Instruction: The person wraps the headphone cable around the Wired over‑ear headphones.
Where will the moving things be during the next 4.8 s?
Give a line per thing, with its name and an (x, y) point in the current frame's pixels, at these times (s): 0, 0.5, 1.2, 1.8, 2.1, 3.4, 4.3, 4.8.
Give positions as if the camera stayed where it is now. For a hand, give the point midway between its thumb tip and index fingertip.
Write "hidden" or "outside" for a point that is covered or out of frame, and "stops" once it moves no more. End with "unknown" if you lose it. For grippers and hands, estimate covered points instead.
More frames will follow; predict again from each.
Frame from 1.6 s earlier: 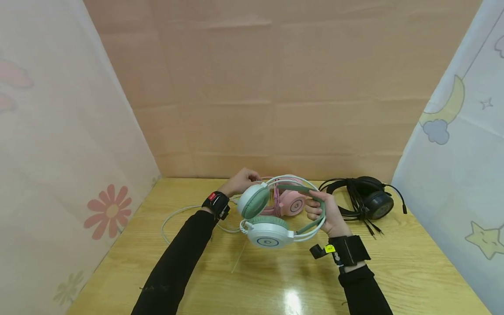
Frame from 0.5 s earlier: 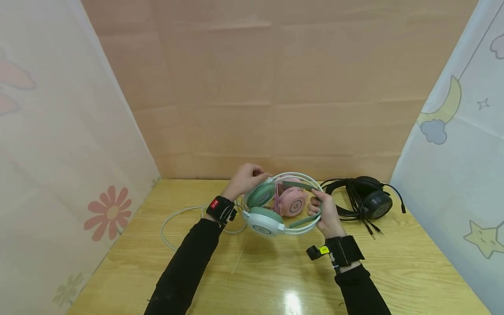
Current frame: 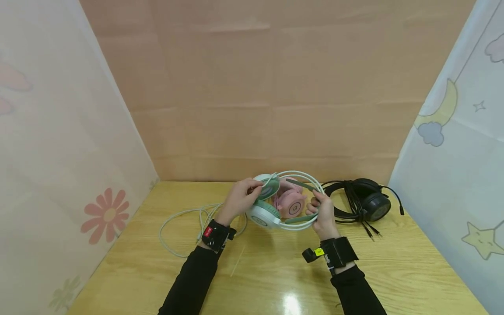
white and mint green wired headphones: (280, 201) (282, 198) (280, 195) (282, 195) (282, 194) (282, 190) (278, 194) (278, 198)
left hand: (267, 188) (266, 197) (274, 210) (279, 223) (279, 228) (275, 226) (265, 209) (264, 199)

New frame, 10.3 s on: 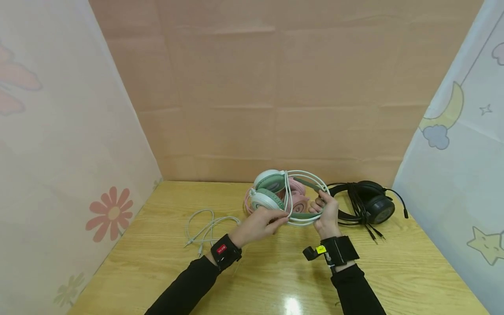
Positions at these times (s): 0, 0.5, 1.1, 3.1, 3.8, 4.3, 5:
white and mint green wired headphones: (286, 197) (287, 195) (286, 194) (280, 203) (279, 205) (279, 207) (278, 211)
left hand: (292, 225) (289, 233) (283, 235) (265, 205) (258, 204) (260, 194) (267, 184)
right hand: (327, 193) (328, 190) (326, 188) (317, 190) (317, 192) (317, 194) (318, 197)

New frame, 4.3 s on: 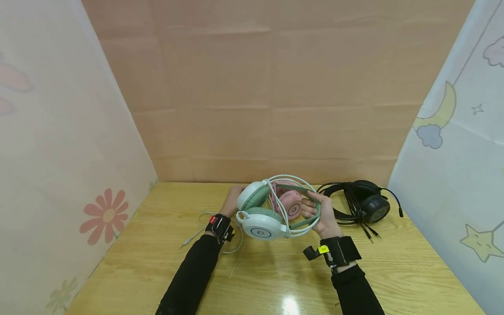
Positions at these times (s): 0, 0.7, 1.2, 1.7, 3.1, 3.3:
left hand: (257, 195) (263, 184) (261, 179) (261, 179) (268, 181) (267, 182)

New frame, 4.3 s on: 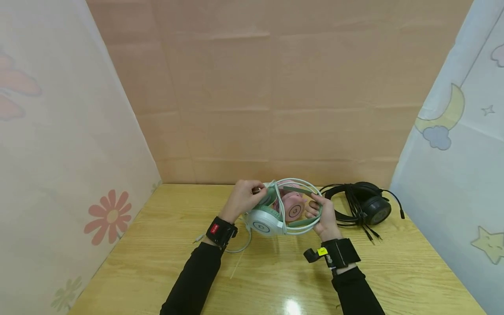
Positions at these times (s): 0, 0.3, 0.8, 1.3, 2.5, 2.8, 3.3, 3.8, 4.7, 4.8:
white and mint green wired headphones: (280, 207) (279, 207) (279, 206) (278, 205) (278, 201) (280, 197) (279, 194) stops
left hand: (270, 191) (268, 194) (267, 198) (267, 200) (277, 208) (275, 204) (274, 208) (275, 205) (278, 217) (278, 220)

